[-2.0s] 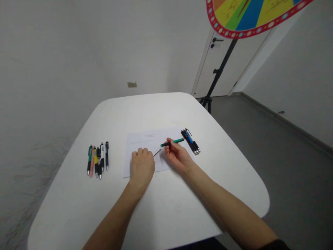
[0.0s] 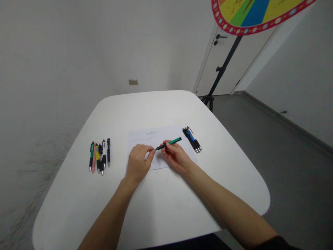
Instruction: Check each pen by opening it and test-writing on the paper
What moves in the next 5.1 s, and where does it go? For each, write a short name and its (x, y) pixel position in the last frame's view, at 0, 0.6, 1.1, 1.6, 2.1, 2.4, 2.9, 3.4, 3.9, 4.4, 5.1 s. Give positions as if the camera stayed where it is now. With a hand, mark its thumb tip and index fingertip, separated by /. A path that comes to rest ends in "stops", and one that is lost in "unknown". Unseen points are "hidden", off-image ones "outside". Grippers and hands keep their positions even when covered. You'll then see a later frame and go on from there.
silver pen tip cone: hidden hidden hidden hidden hidden hidden hidden hidden (142, 148) (145, 149) (153, 149)
left hand: (154, 150)/(154, 153) (144, 151)/(142, 151) (145, 150)/(147, 151) (149, 149)/(150, 151) (149, 149)/(151, 151) (150, 149)/(151, 151) (152, 149)/(153, 151) (154, 152)/(149, 145) (141, 149)/(143, 147) (144, 149)/(146, 150) (151, 151)/(153, 152)

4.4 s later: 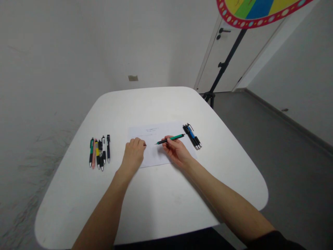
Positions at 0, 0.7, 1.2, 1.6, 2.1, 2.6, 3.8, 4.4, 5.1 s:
silver pen tip cone: (145, 145) (153, 146) (153, 145) (153, 146) (154, 145) (154, 145) (155, 146) (153, 148) hidden
left hand: (144, 146)/(146, 146) (151, 147)/(153, 149) (150, 147)/(153, 148) (152, 147)/(153, 147) (155, 146)/(152, 146) (154, 146)/(152, 145) (153, 146)/(154, 148) (152, 145)/(154, 150) (154, 148)/(154, 151)
right hand: (166, 138)/(167, 138) (164, 140)/(165, 139) (163, 141)/(164, 139) (163, 141)/(164, 140) (165, 140)/(165, 139) (164, 140)/(165, 139) (165, 139)/(167, 143) (163, 141)/(164, 144) (163, 141)/(163, 144)

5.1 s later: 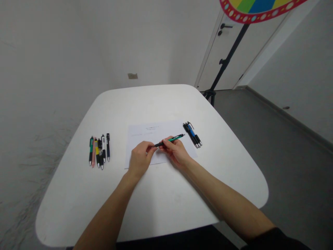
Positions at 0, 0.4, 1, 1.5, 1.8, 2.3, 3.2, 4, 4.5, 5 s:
green pen with black grip: (170, 140) (169, 140) (171, 141) (187, 137) (188, 138) (187, 130) (186, 134) (187, 137) stops
slim dark navy pen: (108, 147) (108, 147) (108, 147) (108, 147) (108, 147) (108, 147) (108, 147) (107, 141) (122, 138) (165, 142)
left hand: (155, 147)/(155, 150) (153, 145)/(154, 151) (157, 149)/(155, 152) (156, 148)/(153, 152) (155, 148)/(153, 152) (155, 150)/(154, 152) (154, 151)/(153, 153) (112, 147)/(105, 146) (122, 142)/(119, 144) (154, 149)/(152, 147)
right hand: (163, 140)/(163, 143) (163, 140)/(163, 143) (167, 134)/(165, 141) (204, 123)/(194, 139) (203, 123)/(195, 138) (184, 125)/(184, 123) (186, 134)/(184, 132) (175, 135)/(175, 134) (171, 137)/(171, 138) (163, 140)/(163, 143)

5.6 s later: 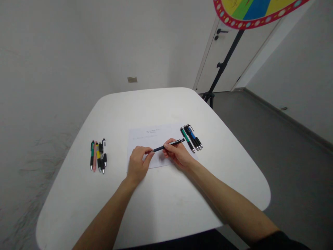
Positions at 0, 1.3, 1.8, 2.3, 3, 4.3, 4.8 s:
green pen with black grip: (187, 140) (187, 140) (183, 132) (176, 137) (182, 143) stops
slim dark navy pen: (168, 146) (164, 144) (165, 145) (162, 143) (160, 142) (146, 134) (141, 131)
blue pen with black grip: (194, 136) (194, 136) (194, 136) (194, 136) hidden (190, 131) (198, 129)
left hand: (151, 152)/(152, 153) (148, 151)/(149, 153) (148, 151)/(149, 155) (147, 149)/(148, 155) (146, 149)/(147, 155) (135, 143)/(135, 148) (130, 141)/(131, 146)
right hand: (164, 145)/(167, 146) (170, 144)/(169, 143) (182, 139)/(180, 137) (180, 141)/(175, 140) (187, 134)/(184, 133) (193, 134)/(191, 132) (195, 127)/(198, 125)

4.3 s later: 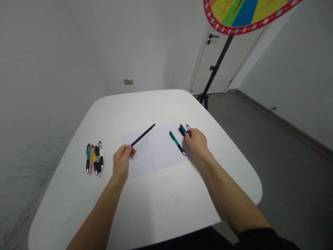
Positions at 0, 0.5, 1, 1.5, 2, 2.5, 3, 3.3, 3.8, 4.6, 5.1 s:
slim dark navy pen: (143, 135) (137, 133) (133, 132) stops
blue pen with black grip: (185, 131) (192, 130) (178, 135) (170, 130) (166, 132) (164, 134) (165, 134) (181, 124) (188, 132) (187, 135) (187, 135)
left hand: (131, 145)/(132, 150) (127, 143)/(127, 148) (123, 144)/(124, 148) stops
right hand: (188, 134)/(187, 133) (190, 128)/(193, 126) (194, 117)/(188, 134) (177, 117)/(171, 127) (159, 132)/(163, 133) (158, 134)/(159, 137) (158, 133)/(160, 137) (175, 123)/(176, 129) (186, 132)/(190, 132) (189, 133)/(189, 132) (182, 134)/(185, 135)

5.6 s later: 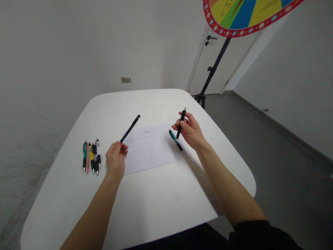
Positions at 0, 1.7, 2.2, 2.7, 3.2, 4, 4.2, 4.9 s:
green pen with black grip: (176, 142) (176, 142) (176, 142) (176, 142) (176, 142) (176, 142) (175, 141) (183, 126)
black click pen: (181, 124) (164, 131) (167, 131) (191, 127) (199, 127) (181, 128) hidden hidden
right hand: (180, 119)/(180, 115) (157, 133)/(158, 135) (160, 125)/(159, 132) (188, 117)/(188, 122) (208, 110)/(200, 126) (182, 129)/(181, 128) (173, 129)/(175, 131) (198, 108)/(190, 123)

